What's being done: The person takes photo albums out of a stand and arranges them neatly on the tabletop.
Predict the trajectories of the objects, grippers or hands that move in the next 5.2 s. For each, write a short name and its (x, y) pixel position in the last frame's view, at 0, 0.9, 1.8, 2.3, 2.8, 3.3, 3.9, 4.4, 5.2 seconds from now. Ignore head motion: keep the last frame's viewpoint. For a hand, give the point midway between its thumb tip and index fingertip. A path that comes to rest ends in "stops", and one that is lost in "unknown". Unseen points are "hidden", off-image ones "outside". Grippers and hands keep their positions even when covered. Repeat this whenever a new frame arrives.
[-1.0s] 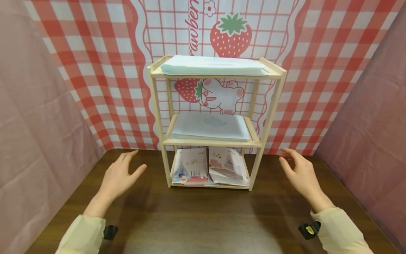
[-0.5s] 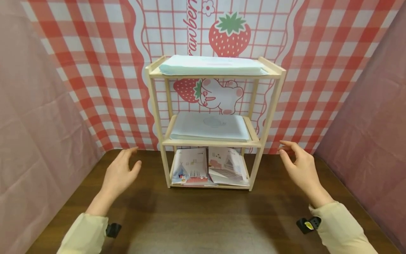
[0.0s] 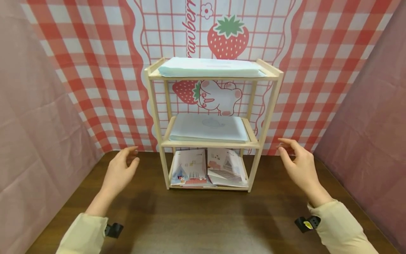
left hand: (143, 151) (145, 145) (150, 140) (153, 135) (159, 130) (163, 128) (164, 122) (166, 116) (165, 106)
right hand: (282, 143) (282, 135) (279, 129) (277, 127) (275, 127) (272, 125) (267, 120) (268, 113) (272, 100)

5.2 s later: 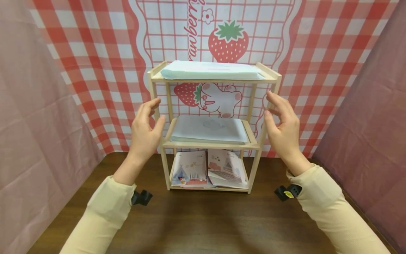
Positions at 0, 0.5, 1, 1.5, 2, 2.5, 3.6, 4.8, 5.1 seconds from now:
left hand: (167, 107) (168, 100) (169, 93) (170, 84) (172, 77) (174, 72) (177, 76) (174, 78) (174, 80)
right hand: (271, 102) (271, 95) (269, 91) (268, 84) (267, 81) (262, 77) (254, 79) (257, 83) (259, 84)

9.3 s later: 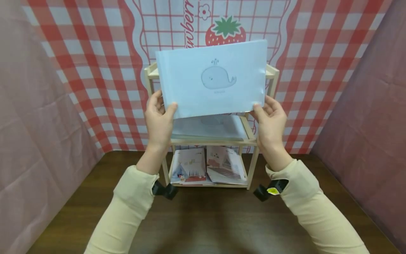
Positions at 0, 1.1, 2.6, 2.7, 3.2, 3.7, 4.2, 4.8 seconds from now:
light blue whale photo album: (213, 80) (221, 92) (235, 113) (236, 115) (239, 119) (240, 124) (243, 129) (250, 140)
left hand: (174, 95) (183, 106) (198, 126) (199, 127) (203, 131) (204, 135) (208, 139) (215, 148)
right hand: (261, 99) (264, 109) (276, 129) (277, 129) (281, 133) (281, 136) (283, 141) (287, 151)

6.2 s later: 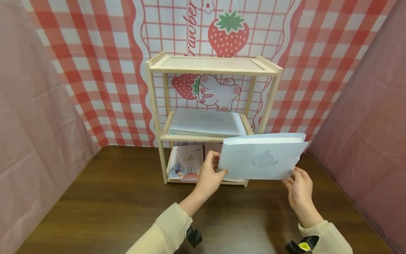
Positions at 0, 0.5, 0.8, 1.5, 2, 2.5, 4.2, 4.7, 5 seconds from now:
light blue whale photo album: (262, 157) (264, 163) (265, 168) (268, 180) (270, 187) (274, 193) (288, 207) stops
left hand: (228, 164) (232, 170) (235, 175) (239, 183) (241, 189) (246, 195) (259, 207) (260, 204) (259, 203)
right hand: (296, 166) (298, 172) (300, 179) (302, 189) (306, 197) (312, 202) unknown

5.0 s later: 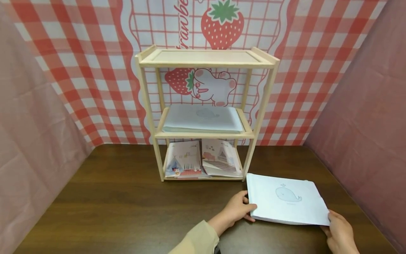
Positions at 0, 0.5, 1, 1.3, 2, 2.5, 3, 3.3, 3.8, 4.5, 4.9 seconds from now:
light blue whale photo album: (286, 199) (284, 193) (283, 188) (283, 186) (280, 181) (277, 177) (275, 173) (274, 170) (273, 167) (270, 164) (270, 164)
left hand: (257, 199) (257, 198) (257, 197) (256, 195) (255, 194) (256, 191) (257, 191) (257, 190) (254, 188) stops
right hand: (330, 210) (327, 201) unknown

